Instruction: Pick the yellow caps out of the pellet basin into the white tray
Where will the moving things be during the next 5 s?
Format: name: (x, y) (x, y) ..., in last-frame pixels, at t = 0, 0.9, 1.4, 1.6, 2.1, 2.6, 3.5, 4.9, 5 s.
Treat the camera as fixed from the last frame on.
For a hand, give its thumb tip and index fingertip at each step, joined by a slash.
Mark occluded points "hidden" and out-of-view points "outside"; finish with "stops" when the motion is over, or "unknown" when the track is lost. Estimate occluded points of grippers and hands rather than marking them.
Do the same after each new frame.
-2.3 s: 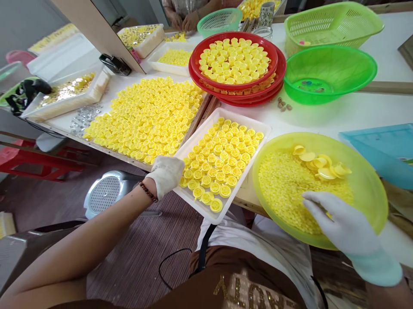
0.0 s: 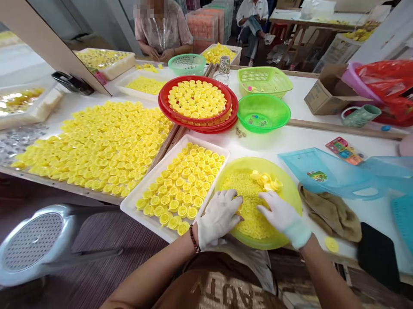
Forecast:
yellow cap: (238, 209) (248, 201) (250, 201) (236, 184) (236, 177) (236, 174) (223, 158) hidden hidden
left hand: (242, 217)/(240, 205) (243, 206)/(247, 197) (248, 207)/(249, 198) (236, 188)/(236, 179) (235, 181)/(237, 173) (235, 177)/(236, 170) (226, 162)/(228, 157) (244, 199)/(247, 194) (244, 199)/(247, 193)
right hand: (258, 208)/(256, 201) (260, 204)/(256, 199) (262, 199)/(254, 197) (266, 206)/(258, 203) (260, 197)/(255, 196) (268, 197)/(262, 194) (263, 173)/(263, 177) (251, 200)/(248, 194) (255, 199)/(251, 194)

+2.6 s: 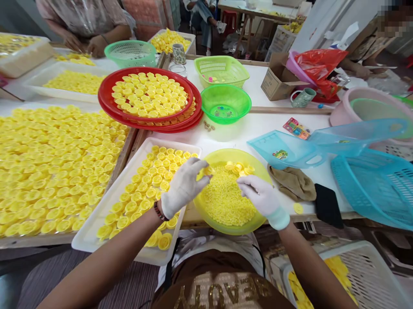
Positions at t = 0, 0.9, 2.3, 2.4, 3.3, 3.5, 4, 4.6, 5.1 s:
yellow cap: (208, 171) (193, 157) hidden hidden hidden hidden hidden hidden hidden
yellow cap: hidden hidden (223, 189) (225, 189) (187, 161) (189, 159) hidden hidden hidden
yellow cap: hidden hidden hidden hidden hidden hidden (227, 173) (220, 189) (224, 190)
left hand: (208, 174)/(208, 167) (196, 161)/(198, 155) (221, 193)/(223, 188) (222, 193)/(223, 187) (188, 164)/(188, 158) (188, 165)/(190, 156) (217, 182)/(223, 171) (216, 194)/(218, 186) (220, 196)/(223, 187)
right hand: (241, 186)/(236, 185) (235, 163)/(236, 167) (227, 193)/(223, 188) (231, 191)/(226, 187) (233, 186)/(233, 185) (235, 173)/(233, 173) (229, 179)/(226, 168) (231, 209)/(228, 207) (230, 192)/(226, 186)

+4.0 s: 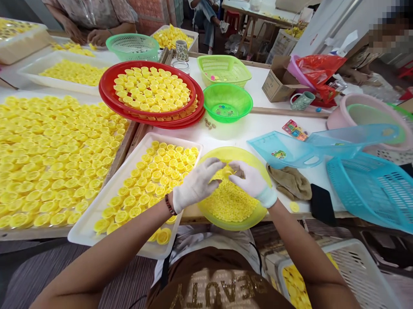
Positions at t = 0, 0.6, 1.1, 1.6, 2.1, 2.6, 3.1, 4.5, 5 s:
yellow cap: (228, 170) (220, 186) (224, 187) (223, 187) (187, 166) hidden hidden hidden hidden
yellow cap: hidden hidden hidden hidden hidden (234, 167) (225, 183) (225, 184) (229, 184)
left hand: (218, 178)/(225, 167) (216, 191)/(219, 183) (220, 193)/(223, 184) (224, 193)/(225, 185) (186, 169)/(187, 165) (206, 171)/(209, 165) (218, 186)/(223, 182) (212, 193)/(223, 185) (224, 190)/(227, 183)
right hand: (230, 176)/(227, 165) (230, 206)/(227, 204) (230, 189)/(226, 183) (230, 184)/(227, 185) (239, 176)/(236, 173) (235, 169)/(235, 166) (231, 187)/(229, 173) (228, 205)/(229, 199) (236, 189)/(232, 188)

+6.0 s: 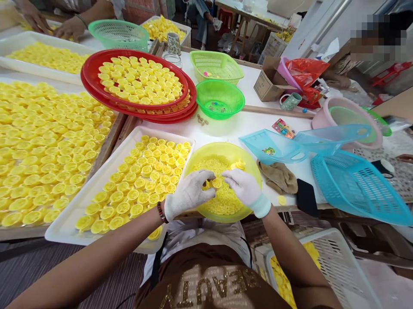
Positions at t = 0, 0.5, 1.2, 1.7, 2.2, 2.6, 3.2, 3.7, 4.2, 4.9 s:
yellow cap: (217, 182) (167, 173) hidden hidden hidden hidden hidden hidden hidden hidden
yellow cap: hidden hidden hidden hidden (217, 176) (206, 180) (216, 180) (214, 182) (201, 184) hidden
yellow cap: hidden hidden hidden (234, 166) (234, 166) (234, 166) (234, 166) (234, 166) (234, 166) (226, 171)
left hand: (214, 188)/(214, 181) (168, 177)/(166, 171) (170, 180)/(168, 172) (175, 175)/(172, 172) (220, 181)/(220, 178) (208, 186)/(209, 176) (213, 186)/(215, 179) (213, 187)/(213, 179) (200, 188)/(202, 177) (176, 183)/(178, 169)
right hand: (227, 179)/(221, 177) (225, 193)/(224, 196) (219, 166)/(215, 163) (240, 163)/(238, 165) (227, 179)/(219, 176) (218, 198)/(219, 194) (220, 181)/(217, 178) (222, 182)/(221, 179) (229, 179)/(227, 177) (225, 171)/(221, 168)

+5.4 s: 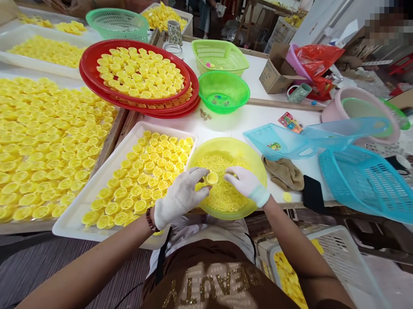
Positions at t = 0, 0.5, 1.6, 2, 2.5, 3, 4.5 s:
yellow cap: (212, 178) (216, 179) (220, 182) (220, 184) (221, 184) (220, 183) (214, 186)
left hand: (209, 185)/(209, 176) (210, 186)/(211, 181) (217, 188)/(220, 180) (218, 190)/(224, 180) (218, 189)/(222, 178) (217, 190)/(220, 175) (213, 193)/(213, 180)
right hand: (223, 179)/(223, 178) (222, 184)/(219, 183) (224, 178)/(222, 187) (218, 186)/(222, 183) (222, 183)/(222, 183) (225, 181)/(223, 184) (224, 186)/(218, 184)

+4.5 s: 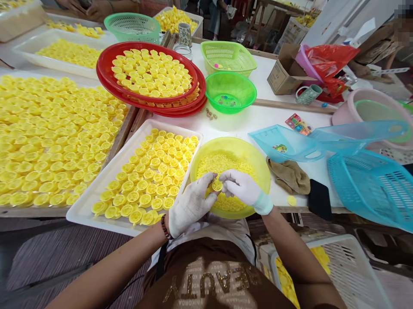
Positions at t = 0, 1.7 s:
left hand: (215, 191)/(216, 178) (173, 184)/(168, 171)
right hand: (227, 185)/(221, 182) (283, 164)/(287, 158)

